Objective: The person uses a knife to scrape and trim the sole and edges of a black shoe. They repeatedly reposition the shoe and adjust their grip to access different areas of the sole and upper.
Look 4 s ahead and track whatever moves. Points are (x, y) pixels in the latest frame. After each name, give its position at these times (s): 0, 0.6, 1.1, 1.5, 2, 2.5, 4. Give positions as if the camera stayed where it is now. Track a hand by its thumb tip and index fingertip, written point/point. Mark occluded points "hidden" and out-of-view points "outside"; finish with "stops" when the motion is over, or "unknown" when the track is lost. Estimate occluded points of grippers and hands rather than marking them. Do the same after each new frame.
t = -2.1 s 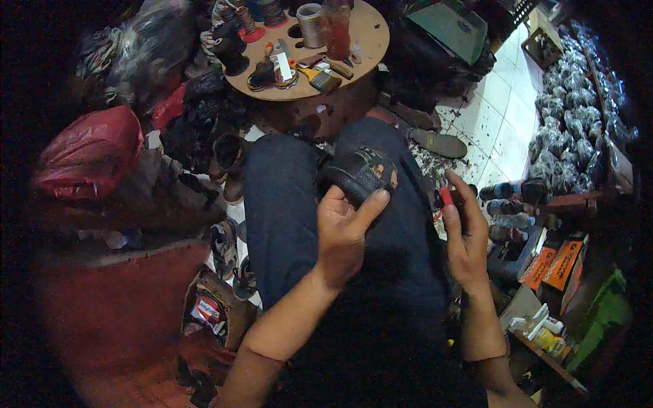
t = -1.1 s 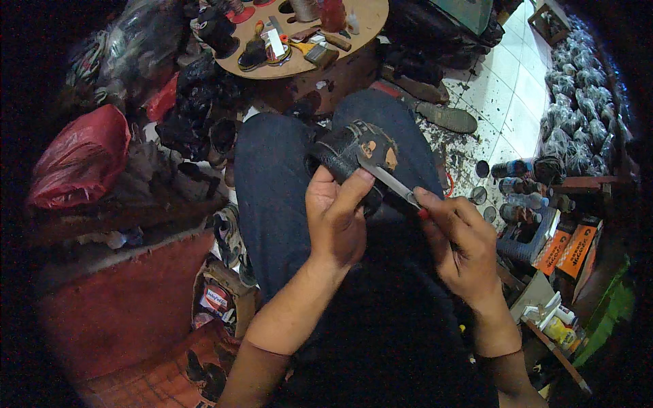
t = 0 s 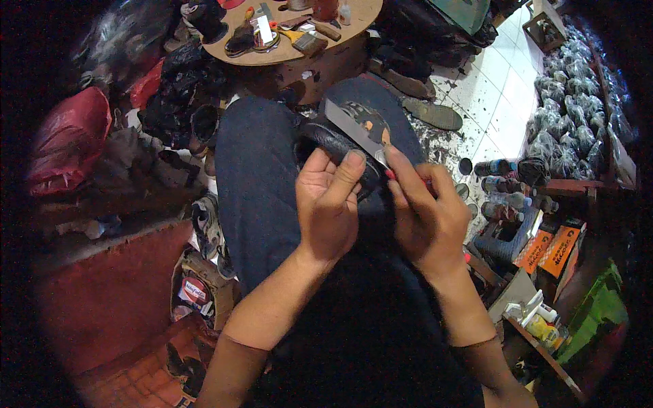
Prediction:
red utility knife: (386, 163) (401, 172) (390, 155) (387, 148) (398, 148) (443, 130) (373, 149)
left hand: (352, 151)/(359, 129) (353, 148)/(356, 124) (360, 149)/(361, 124) (363, 149)/(363, 125) (363, 149)/(362, 127) (346, 147)/(345, 124) (307, 127)/(335, 112)
right hand: (401, 188)/(395, 157) (407, 183)/(401, 153) (408, 176)/(398, 147) (406, 175)/(396, 143) (410, 170)/(404, 140) (447, 146)/(445, 121) (390, 166)/(377, 134)

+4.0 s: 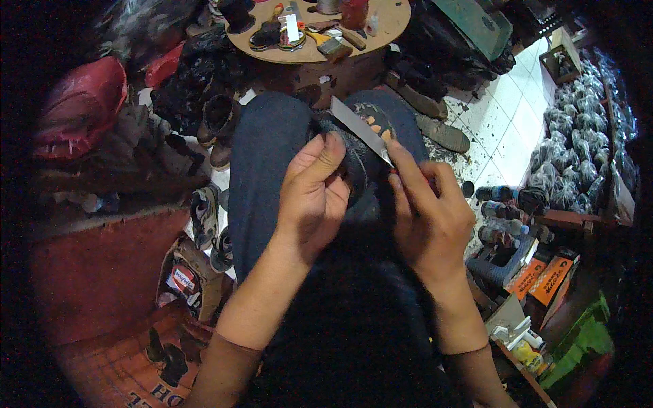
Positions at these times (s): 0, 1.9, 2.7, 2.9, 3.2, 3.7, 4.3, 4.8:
black leather shoe piece: (355, 143) (356, 155) (361, 153) (363, 152) (361, 150) (358, 155) (359, 161) (361, 147)
red utility knife: (390, 161) (422, 140) (426, 139) stops
left hand: (330, 131)/(357, 120) (375, 163)/(378, 146) (378, 155)/(380, 139) (380, 149)/(380, 134) (352, 149)/(370, 131) (331, 151)/(369, 136) (341, 157)/(373, 147) (378, 152)/(383, 136)
right hand: (404, 180)/(397, 148) (394, 147)/(398, 119) (396, 145)/(399, 125) (398, 141)/(399, 125) (397, 143)/(399, 127) (395, 145)/(400, 126) (394, 151)/(400, 128) (400, 144)/(400, 128)

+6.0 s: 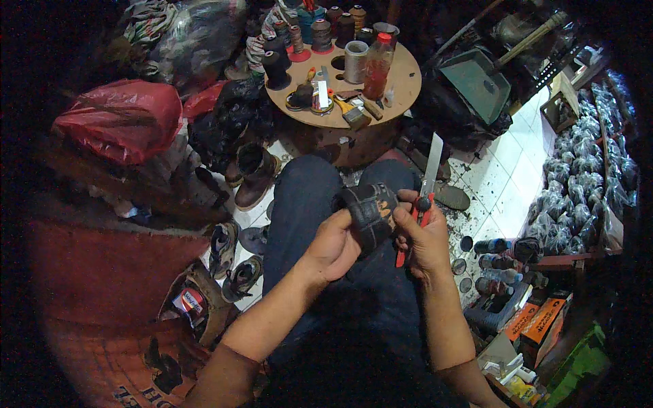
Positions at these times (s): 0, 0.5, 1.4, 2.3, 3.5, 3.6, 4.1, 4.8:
red utility knife: (422, 204) (426, 204) (432, 205) (413, 249) (411, 240) (408, 234) (401, 222) (413, 227)
left hand: (365, 206)/(383, 198) (366, 207)/(385, 201) (374, 220)/(384, 199) (372, 224)/(383, 211) (375, 224)/(385, 212) (376, 225)/(386, 212) (378, 222)/(386, 209) (378, 218)/(385, 210)
right hand: (395, 210)/(401, 195) (397, 210)/(403, 195) (430, 207)/(415, 199) (413, 264)/(416, 238) (416, 248)/(413, 226) (414, 248)/(411, 226) (411, 238)/(408, 219) (414, 234)/(414, 215)

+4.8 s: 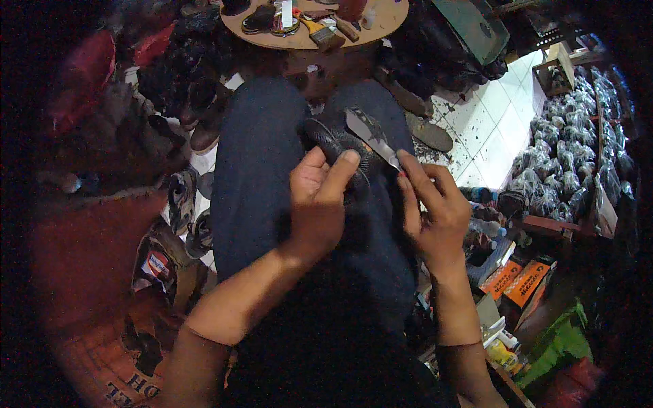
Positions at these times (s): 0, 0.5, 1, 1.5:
red utility knife: (399, 167) (386, 149) (409, 107) (383, 194)
left hand: (352, 154)/(360, 142) (353, 155)/(363, 146) (342, 166)/(355, 149) (346, 171)/(345, 143)
right hand: (400, 176)/(400, 151) (402, 168)/(397, 143) (419, 123)/(415, 101) (386, 207)/(391, 179)

